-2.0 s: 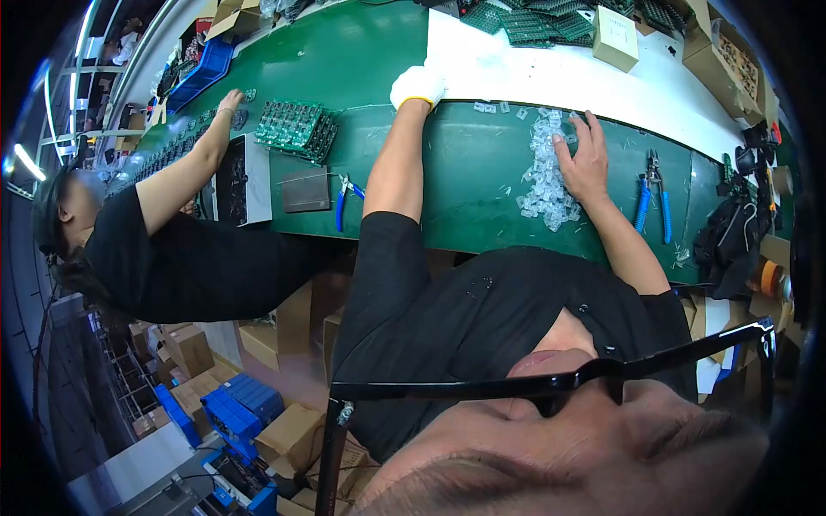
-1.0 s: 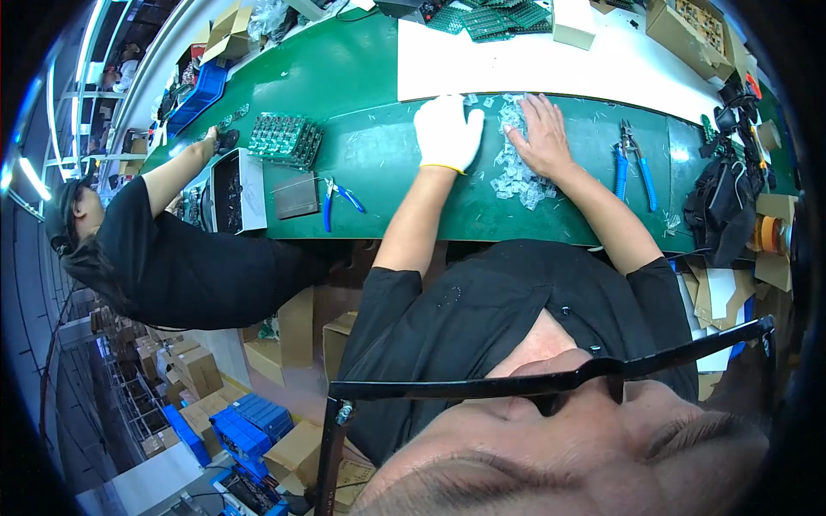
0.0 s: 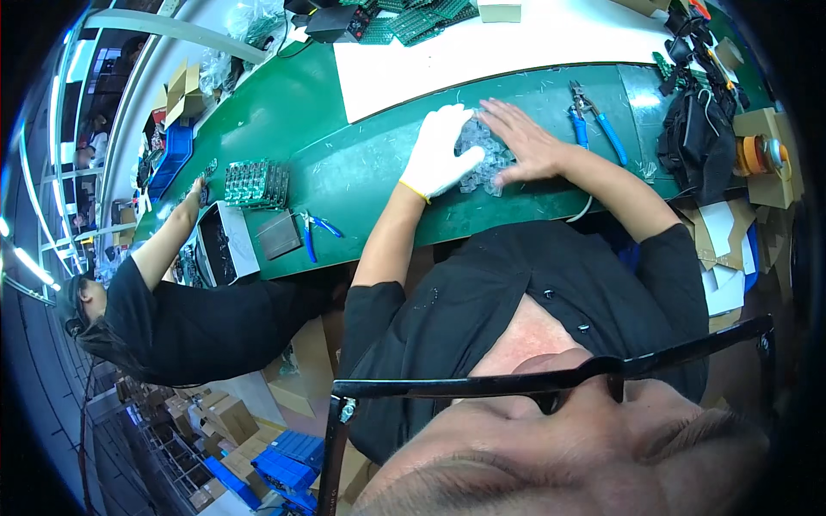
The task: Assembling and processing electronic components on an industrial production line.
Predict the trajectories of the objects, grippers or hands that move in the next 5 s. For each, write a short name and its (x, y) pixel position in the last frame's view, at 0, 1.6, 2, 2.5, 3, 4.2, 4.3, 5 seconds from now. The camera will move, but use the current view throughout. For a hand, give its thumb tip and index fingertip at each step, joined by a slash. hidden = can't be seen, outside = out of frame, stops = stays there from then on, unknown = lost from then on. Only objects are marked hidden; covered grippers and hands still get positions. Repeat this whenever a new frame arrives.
pile of small clear plastic parts: (481, 155) (480, 144) (477, 144) (490, 146) (509, 129) (409, 78) (384, 89) (330, 104)
left hand: (481, 157)/(467, 113) (399, 43)/(405, 39) (384, 40)/(381, 29) (511, 173)/(493, 120) (516, 139)/(502, 134) (400, 77)/(393, 69) (378, 81)/(370, 79) (410, 46)/(396, 46)
right hand: (494, 180)/(481, 113) (402, 48)/(403, 45) (409, 38)/(399, 37) (475, 109)/(469, 92) (529, 133)/(526, 111) (410, 91)/(416, 61) (389, 101)/(393, 69) (446, 61)/(442, 50)

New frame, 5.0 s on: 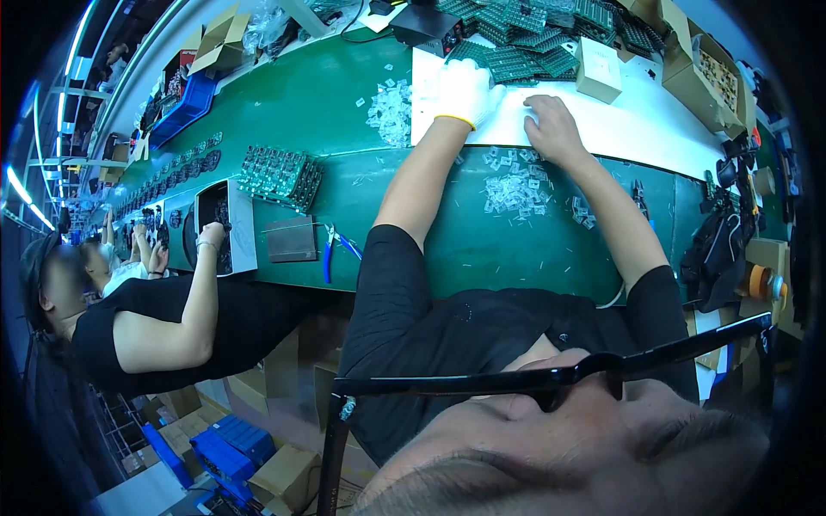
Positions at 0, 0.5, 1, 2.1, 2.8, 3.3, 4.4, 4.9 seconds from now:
pile of small clear plastic parts: (391, 112) (394, 105) (382, 113) (378, 105) (379, 119) (379, 119) (369, 113) (371, 120)
left hand: (498, 85)/(482, 78) (413, 102)/(406, 101) (455, 91)/(432, 90) (426, 89)/(414, 84) (471, 196)/(433, 154) (484, 178)/(455, 141) (404, 141)/(390, 114) (410, 156)/(365, 132)
right hand: (530, 116)/(529, 103) (460, 127)/(462, 103) (500, 83)/(491, 79) (471, 219)/(467, 180) (513, 224)/(513, 185) (523, 194)/(517, 189) (580, 218)/(581, 214) (588, 230)/(587, 221)

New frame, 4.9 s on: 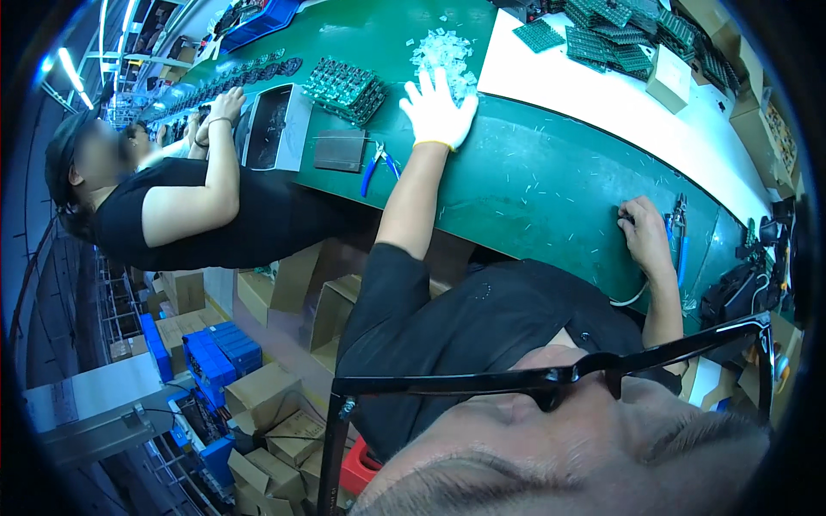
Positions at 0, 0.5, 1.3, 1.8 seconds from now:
pile of small clear plastic parts: (443, 59) (451, 49) (431, 45) (426, 40)
left hand: (472, 104)/(435, 71) (448, 27)/(411, 15) (471, 76)/(472, 65) (464, 57)/(447, 48)
right hand: (625, 223)/(626, 214) (623, 229)/(625, 219) (526, 128)/(522, 121) (522, 127)/(521, 120)

